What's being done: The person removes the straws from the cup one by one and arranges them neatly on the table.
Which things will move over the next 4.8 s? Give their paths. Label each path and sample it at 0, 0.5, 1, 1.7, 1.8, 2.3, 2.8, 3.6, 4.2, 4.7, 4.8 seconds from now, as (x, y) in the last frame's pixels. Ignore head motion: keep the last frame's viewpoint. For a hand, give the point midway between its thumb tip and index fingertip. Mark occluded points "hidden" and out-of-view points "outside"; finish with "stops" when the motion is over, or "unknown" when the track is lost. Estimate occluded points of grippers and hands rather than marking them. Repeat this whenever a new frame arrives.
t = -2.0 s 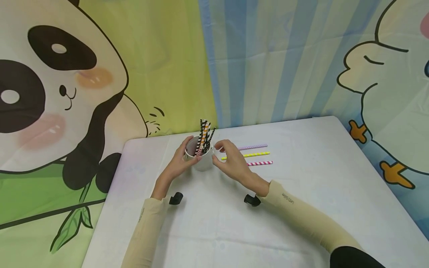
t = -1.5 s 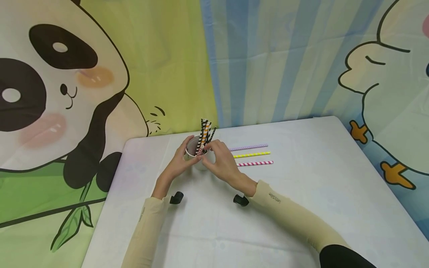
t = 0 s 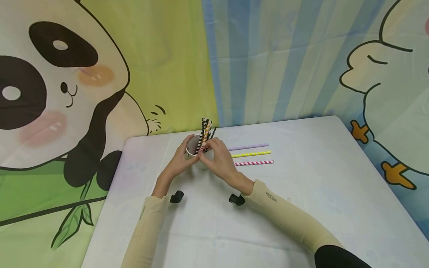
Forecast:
red and white striped straw: (202, 145) (204, 143) (210, 135) (219, 135) (221, 137) (232, 152) (241, 157) (250, 170) stops
right hand: (200, 152) (203, 143) (208, 134) (218, 139) (220, 141) (228, 151) (236, 160) (238, 169) stops

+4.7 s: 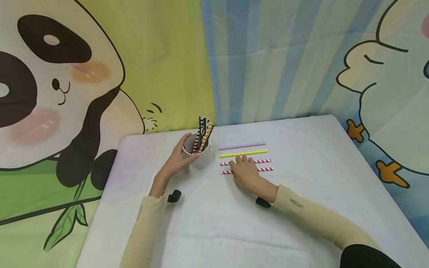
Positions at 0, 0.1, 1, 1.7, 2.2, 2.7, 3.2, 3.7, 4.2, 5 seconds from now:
right hand: (234, 170) (233, 170) (234, 168) (233, 167) (233, 166) (222, 161) (212, 142) (205, 138) (205, 139) (206, 135)

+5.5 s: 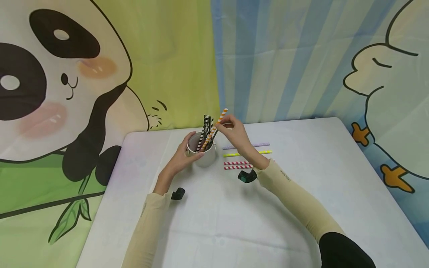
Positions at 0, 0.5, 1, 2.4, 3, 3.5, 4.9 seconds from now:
orange and white striped straw: (214, 129) (223, 120) (231, 127) (238, 162) (247, 173) (251, 174) (252, 174)
right hand: (216, 124) (225, 115) (229, 122) (232, 163) (235, 171) (238, 173) (240, 172)

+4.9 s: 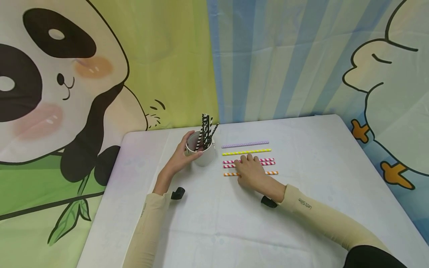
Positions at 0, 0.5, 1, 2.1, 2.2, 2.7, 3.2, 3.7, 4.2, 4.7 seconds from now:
orange and white striped straw: (251, 173) (250, 183) stops
right hand: (240, 171) (233, 165) (229, 156) (216, 134) (214, 132) (205, 130) (203, 132) (203, 132) (202, 130) (202, 125)

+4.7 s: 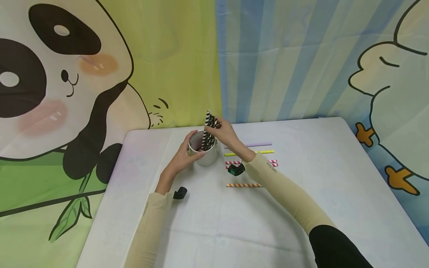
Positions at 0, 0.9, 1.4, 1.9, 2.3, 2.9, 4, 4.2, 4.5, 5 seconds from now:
black and white striped straw: (206, 130) (209, 120) (212, 112) (222, 108) (233, 118) (238, 129) (246, 158) (248, 161) (252, 167) (258, 185)
right hand: (206, 125) (209, 115) (212, 107) (223, 106) (232, 114) (238, 132) (241, 160) (243, 163) (245, 170) (248, 184)

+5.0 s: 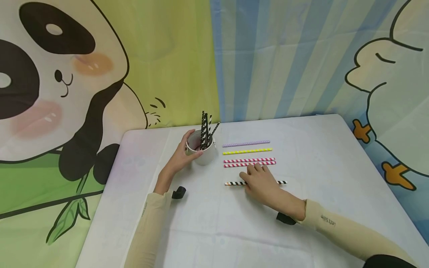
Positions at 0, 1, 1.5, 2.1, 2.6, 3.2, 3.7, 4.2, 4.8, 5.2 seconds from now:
black and white striped straw: (257, 183) (257, 198) stops
right hand: (246, 183) (247, 198) (247, 198) (246, 197) (237, 180) (228, 148) (220, 138) (213, 135) stops

